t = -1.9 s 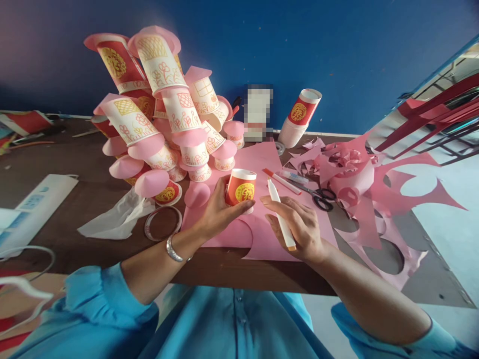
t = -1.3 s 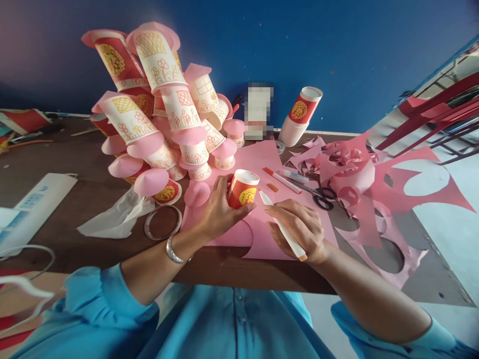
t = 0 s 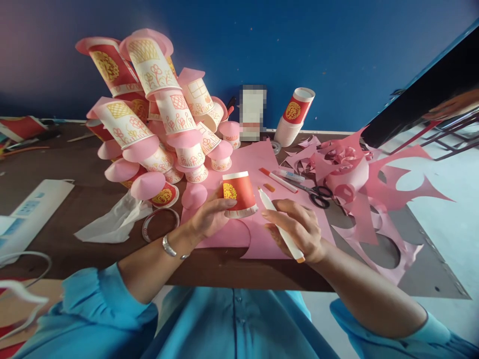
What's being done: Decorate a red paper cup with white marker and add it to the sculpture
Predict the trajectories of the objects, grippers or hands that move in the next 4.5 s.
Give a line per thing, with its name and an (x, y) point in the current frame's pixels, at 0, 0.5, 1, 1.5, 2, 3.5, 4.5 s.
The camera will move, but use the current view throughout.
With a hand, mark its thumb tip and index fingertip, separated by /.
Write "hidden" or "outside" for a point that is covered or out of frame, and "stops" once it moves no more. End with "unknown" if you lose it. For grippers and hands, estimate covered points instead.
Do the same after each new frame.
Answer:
red paper cup: (239, 193) (238, 192) (234, 185) (234, 184) (237, 185) (236, 182) (236, 182)
white marker with orange end: (281, 226) (276, 206) (277, 187) (294, 178) (292, 175) (279, 193) (268, 221)
orange marker cap: (269, 187) (269, 187) (269, 187) (269, 187) (269, 187) (240, 198) (233, 191)
left hand: (240, 198)/(245, 188) (238, 196)/(241, 188) (243, 195)/(229, 172) (242, 194)/(231, 172) (243, 196)/(233, 174) (249, 209)/(245, 200) (229, 186)/(227, 190)
right hand: (270, 221)/(261, 212) (264, 214)/(262, 193) (270, 193)/(264, 181) (297, 179)/(288, 169) (290, 176)/(284, 169) (271, 194)/(264, 189) (261, 222)/(251, 216)

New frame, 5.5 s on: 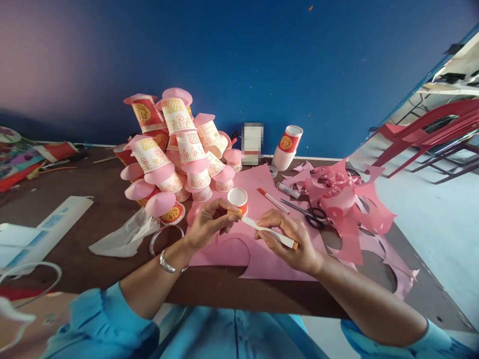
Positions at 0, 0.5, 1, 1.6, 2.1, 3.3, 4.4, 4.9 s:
red paper cup: (237, 201) (237, 201) (237, 201) (236, 202) (238, 208) (238, 211) (245, 216) (245, 214)
white marker with orange end: (269, 232) (254, 220) (260, 201) (273, 199) stops
orange marker cap: (235, 212) (228, 211) (245, 191) (261, 191) stops
left hand: (237, 215)/(235, 216) (231, 210)/(228, 211) (235, 212)/(226, 190) (242, 213)/(231, 186) (232, 207)/(234, 196) (235, 210)/(237, 198) (250, 230)/(244, 199) (250, 228)/(241, 192)
right hand: (260, 233)/(257, 230) (261, 226)/(255, 219) (269, 208)/(261, 203) (280, 195)/(279, 190) (286, 189)/(284, 187) (291, 191)/(291, 193) (290, 191)/(291, 191) (288, 187)/(285, 185)

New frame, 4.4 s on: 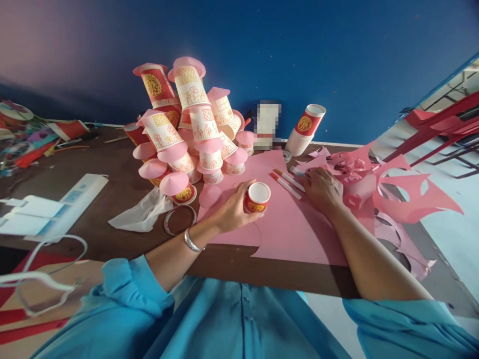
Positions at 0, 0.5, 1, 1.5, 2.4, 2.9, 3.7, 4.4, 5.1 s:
white glue tube with blue print: hidden hidden (303, 169) (270, 207) (287, 191) (279, 198) (261, 199) (266, 197) (276, 186)
left hand: (261, 213)/(256, 182) (262, 211)/(253, 175) (250, 198)/(241, 167) (259, 212)/(262, 201) (226, 197)/(231, 195) (260, 205)/(260, 189) (256, 203)/(254, 202) (262, 203)/(259, 203) (275, 189)/(273, 187)
right hand: (302, 176)/(302, 176) (300, 171)/(297, 170) (307, 172)/(303, 169) (271, 216)/(265, 196) (279, 197)/(272, 187) (278, 208)/(280, 197) (278, 214)/(274, 211) (281, 216)/(274, 204) (294, 198)/(284, 204)

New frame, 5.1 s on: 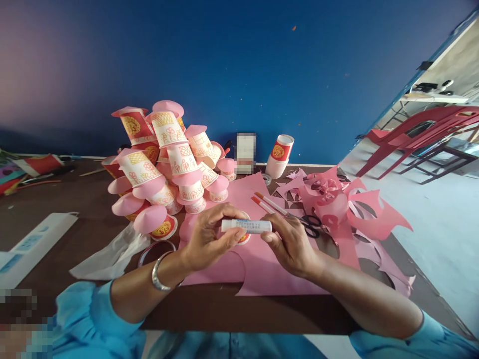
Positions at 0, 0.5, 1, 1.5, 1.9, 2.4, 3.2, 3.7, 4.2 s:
white glue tube with blue print: (246, 226) (246, 221) (248, 216) (245, 213) (245, 213) (247, 214) (271, 202) (270, 201) (265, 206)
left hand: (248, 226)/(248, 224) (246, 223)/(246, 219) (250, 222)/(244, 212) (249, 220)/(241, 213) (245, 219)/(241, 216) (248, 221)/(243, 213) (243, 239)/(233, 204) (245, 236)/(238, 212) (249, 239)/(244, 219)
right hand: (266, 236)/(262, 238) (261, 227)/(255, 223) (260, 220)/(252, 208) (262, 209)/(258, 221) (261, 206)/(259, 224) (259, 214)/(253, 214) (267, 202)/(274, 194) (262, 202)/(269, 197) (254, 207)/(259, 207)

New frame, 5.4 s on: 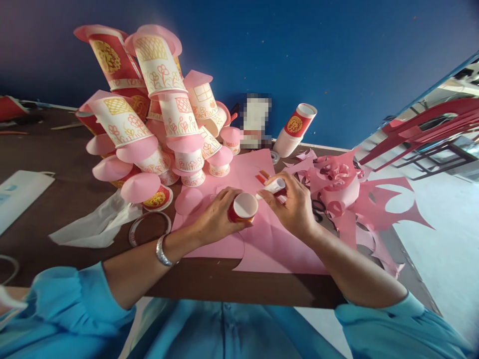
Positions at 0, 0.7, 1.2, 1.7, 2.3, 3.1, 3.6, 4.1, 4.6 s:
white glue tube with blue print: (272, 187) (273, 193) (271, 196) (272, 192) (271, 197) (266, 210) (264, 217) (259, 222) (255, 224)
left hand: (248, 219)/(243, 199) (248, 220)/(241, 200) (247, 219)/(240, 200) (248, 219)/(240, 199) (246, 217)/(239, 198) (247, 214)/(237, 200) (248, 215)/(236, 202) (244, 212)/(235, 205) (242, 211)/(238, 202)
right hand: (257, 189)/(268, 190) (259, 192)/(267, 193) (256, 196)/(265, 197) (260, 194)/(268, 195) (260, 197)/(266, 198) (254, 209)/(257, 208) (250, 216)/(254, 213) (245, 221)/(248, 217) (243, 223)/(244, 219)

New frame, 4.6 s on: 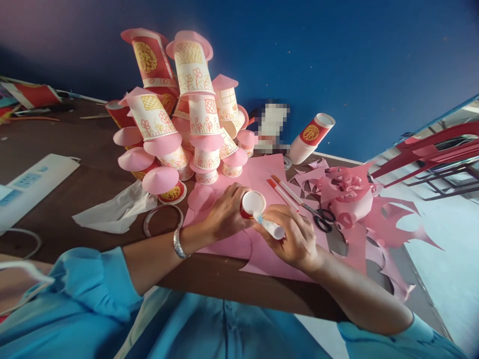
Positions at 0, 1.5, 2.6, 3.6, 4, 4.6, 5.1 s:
red paper cup: (252, 205) (260, 218) (259, 222) hidden hidden (261, 221) (259, 221)
white glue tube with blue print: (270, 226) (282, 203) (273, 202) (270, 186) (273, 193) (271, 190) (266, 192)
left hand: (252, 213)/(249, 203) (261, 232)/(267, 210) (261, 230)/(263, 219) unknown
right hand: (257, 224)/(260, 220) (268, 205)/(273, 203) (259, 205)/(266, 203) (256, 184)/(272, 194) (258, 193)/(272, 196) (259, 191)/(267, 194) (254, 193)/(262, 197)

